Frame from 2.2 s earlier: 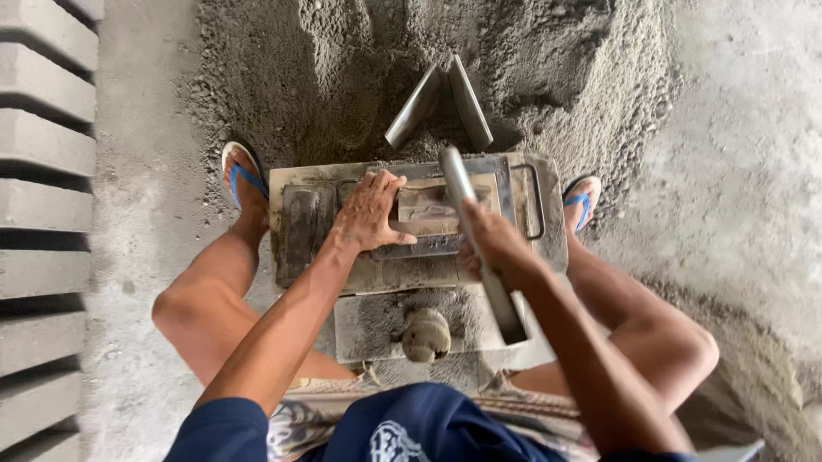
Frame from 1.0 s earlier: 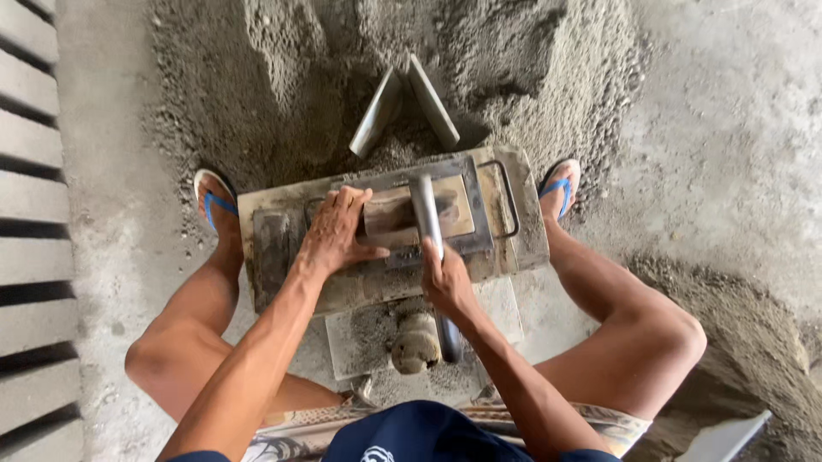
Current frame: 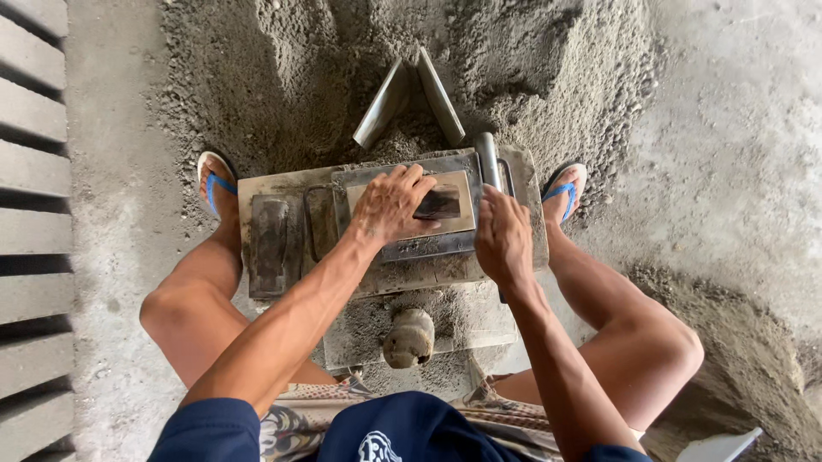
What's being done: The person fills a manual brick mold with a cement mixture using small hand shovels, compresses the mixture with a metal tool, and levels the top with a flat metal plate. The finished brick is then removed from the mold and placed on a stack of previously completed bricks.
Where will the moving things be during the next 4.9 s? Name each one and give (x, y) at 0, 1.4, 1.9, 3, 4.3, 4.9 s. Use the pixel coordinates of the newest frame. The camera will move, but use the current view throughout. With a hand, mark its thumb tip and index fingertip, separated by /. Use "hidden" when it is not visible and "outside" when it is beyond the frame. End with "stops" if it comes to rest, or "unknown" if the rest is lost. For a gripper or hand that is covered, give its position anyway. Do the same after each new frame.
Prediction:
flat metal scraper plate: (719, 448) hidden hidden (751, 461) (567, 459) (572, 458)
left hand: (435, 234)/(424, 195) (213, 195)/(203, 165) (356, 182)/(366, 155) (758, 434)/(731, 418) outside outside
right hand: (487, 211)/(484, 195) (264, 234)/(252, 219) (367, 219)/(379, 179) outside outside (571, 460)/outside

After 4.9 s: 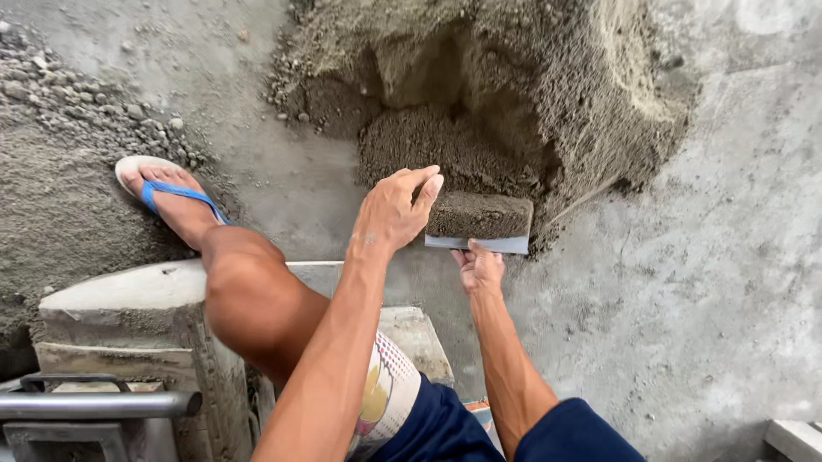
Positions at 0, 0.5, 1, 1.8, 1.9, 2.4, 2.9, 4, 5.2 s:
flat metal scraper plate: (478, 227) (296, 99) outside outside outside outside outside (23, 452) outside
left hand: (437, 179)/(439, 175) (59, 219)/(79, 173) outside outside outside outside outside outside outside
right hand: (470, 242)/(488, 245) (309, 149)/(334, 140) outside outside outside outside outside (24, 460)/outside outside/(41, 442)

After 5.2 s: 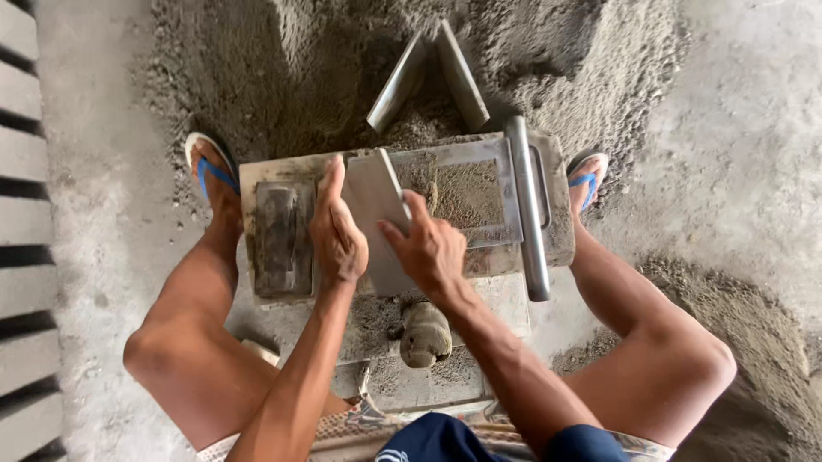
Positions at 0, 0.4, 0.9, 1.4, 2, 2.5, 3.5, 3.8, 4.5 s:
flat metal scraper plate: (383, 222) (460, 192) (654, 286) (578, 361) (537, 241) (455, 192) (495, 204) (496, 194) (483, 202)
left hand: (331, 203)/(336, 161) (332, 214)/(344, 181) (661, 269)/(686, 237) (697, 303)/(692, 290) (416, 169)/(426, 151) (246, 185)/(257, 165) (362, 176)/(364, 146) (314, 225)/(322, 192) (310, 219)/(322, 183)
right hand: (386, 225)/(411, 198) (469, 189)/(498, 168) (659, 297)/(669, 290) (589, 372)/(593, 378) (553, 251)/(562, 227) (454, 194)/(471, 176) (502, 212)/(549, 172) (493, 210)/(519, 189) (471, 221)/(496, 211)

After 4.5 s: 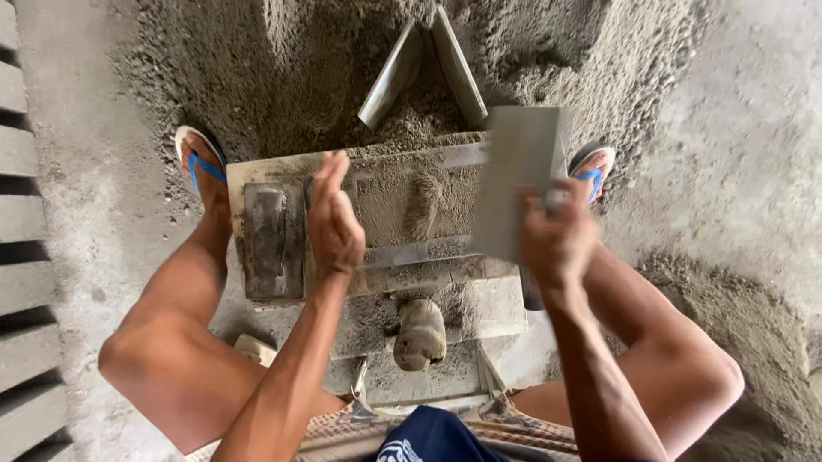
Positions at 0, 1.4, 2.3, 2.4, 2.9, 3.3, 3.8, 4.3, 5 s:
steel pipe: (532, 293) (532, 293) (532, 293) (532, 293) (377, 196) (375, 195) (378, 195) (267, 207) (247, 275)
dark metal press plate with handle: (272, 241) (272, 241) (272, 241) (272, 241) (76, 290) (247, 213) (257, 213) (247, 246) (222, 270)
flat metal scraper plate: (520, 184) (692, 268) hidden hidden hidden hidden hidden hidden (591, 348)
left hand: (338, 201)/(350, 164) (698, 222)/(689, 218) (179, 310)/(144, 325) (193, 307)/(158, 334) (192, 290)/(161, 290) (308, 241)/(276, 217) (315, 234)/(286, 204) (313, 244)/(273, 205) (281, 289)/(229, 238)
right hand: (506, 204)/(534, 194) (697, 282)/(706, 266) (234, 268)/(213, 251) (230, 267)/(211, 252) (380, 197)/(391, 201) (392, 188)/(397, 197) (391, 204)/(401, 191) (247, 215)/(275, 179) (222, 263)/(259, 280)

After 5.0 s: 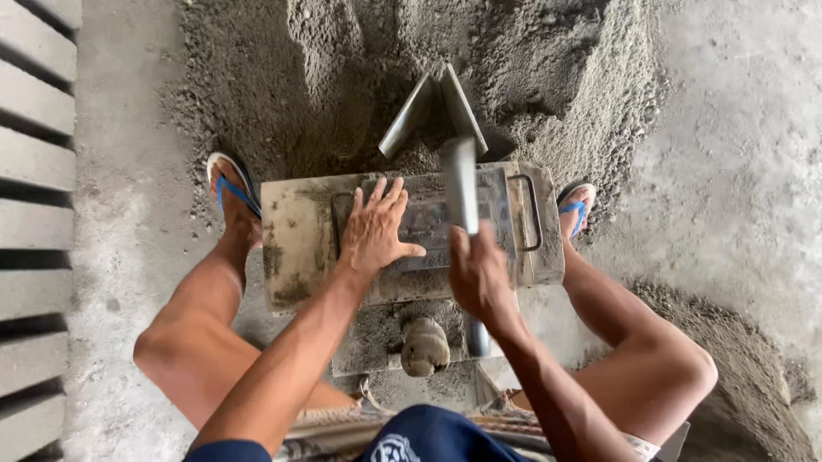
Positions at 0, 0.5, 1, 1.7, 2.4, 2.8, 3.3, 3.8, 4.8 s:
steel pipe: (467, 244) (461, 250) (458, 246) (464, 254) (462, 269) (464, 250) (469, 246) (516, 263) (540, 224)
dark metal press plate with handle: (421, 226) (432, 212) (425, 236) (426, 221) (432, 229) (427, 227) (432, 219) (441, 224) (440, 238)
metal brick mold with handles: (426, 225) (426, 225) (426, 225) (426, 225) (426, 225) (426, 225) (426, 225) (426, 225) (438, 238)
left hand: (424, 262)/(405, 200) (430, 264)/(406, 200) (431, 258)/(407, 198) (427, 261)/(406, 201) (428, 263)/(407, 202) (434, 260)/(406, 201) (434, 261)/(407, 200) (407, 218)/(381, 188) (348, 206)/(338, 221)
right hand: (458, 225)/(462, 251) (442, 229)/(444, 262) (447, 218)/(448, 246) (449, 221)/(447, 255) (445, 244)/(449, 270) (456, 226)/(456, 255) (459, 230)/(457, 258) (516, 231)/(500, 263) (517, 188)/(513, 189)

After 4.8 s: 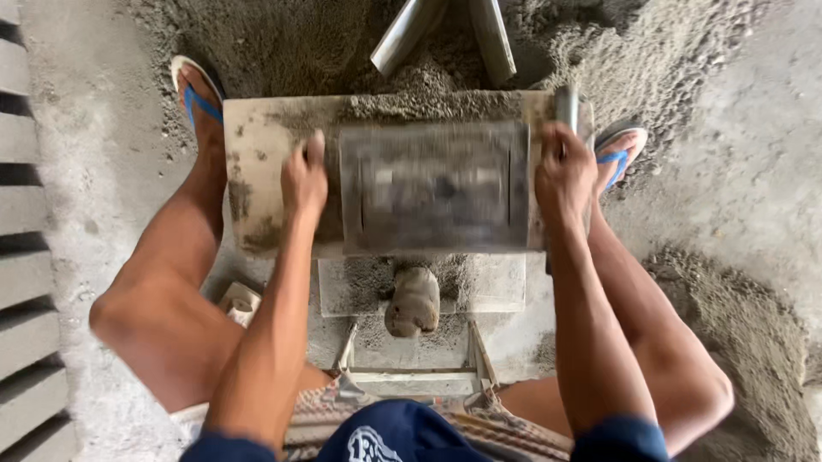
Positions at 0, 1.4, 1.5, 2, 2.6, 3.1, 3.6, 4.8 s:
dark metal press plate with handle: (434, 190) (431, 326) (431, 326) (431, 326) (452, 341) (300, 184) (252, 178) hidden
metal brick mold with handles: (434, 187) (434, 277) (431, 282) (419, 271) stops
left hand: (320, 140)/(314, 156) (340, 260)/(347, 284) (350, 264)/(355, 280) (349, 270)/(342, 289) (452, 369)/(448, 324) (325, 205)/(294, 193) (295, 207)/(265, 204) unknown
right hand: (545, 130)/(538, 129) (527, 273)/(529, 275) (518, 274)/(513, 281) (541, 301)/(527, 291) (502, 386)/(520, 338) (329, 197)/(315, 148) (398, 213)/(377, 178) unknown

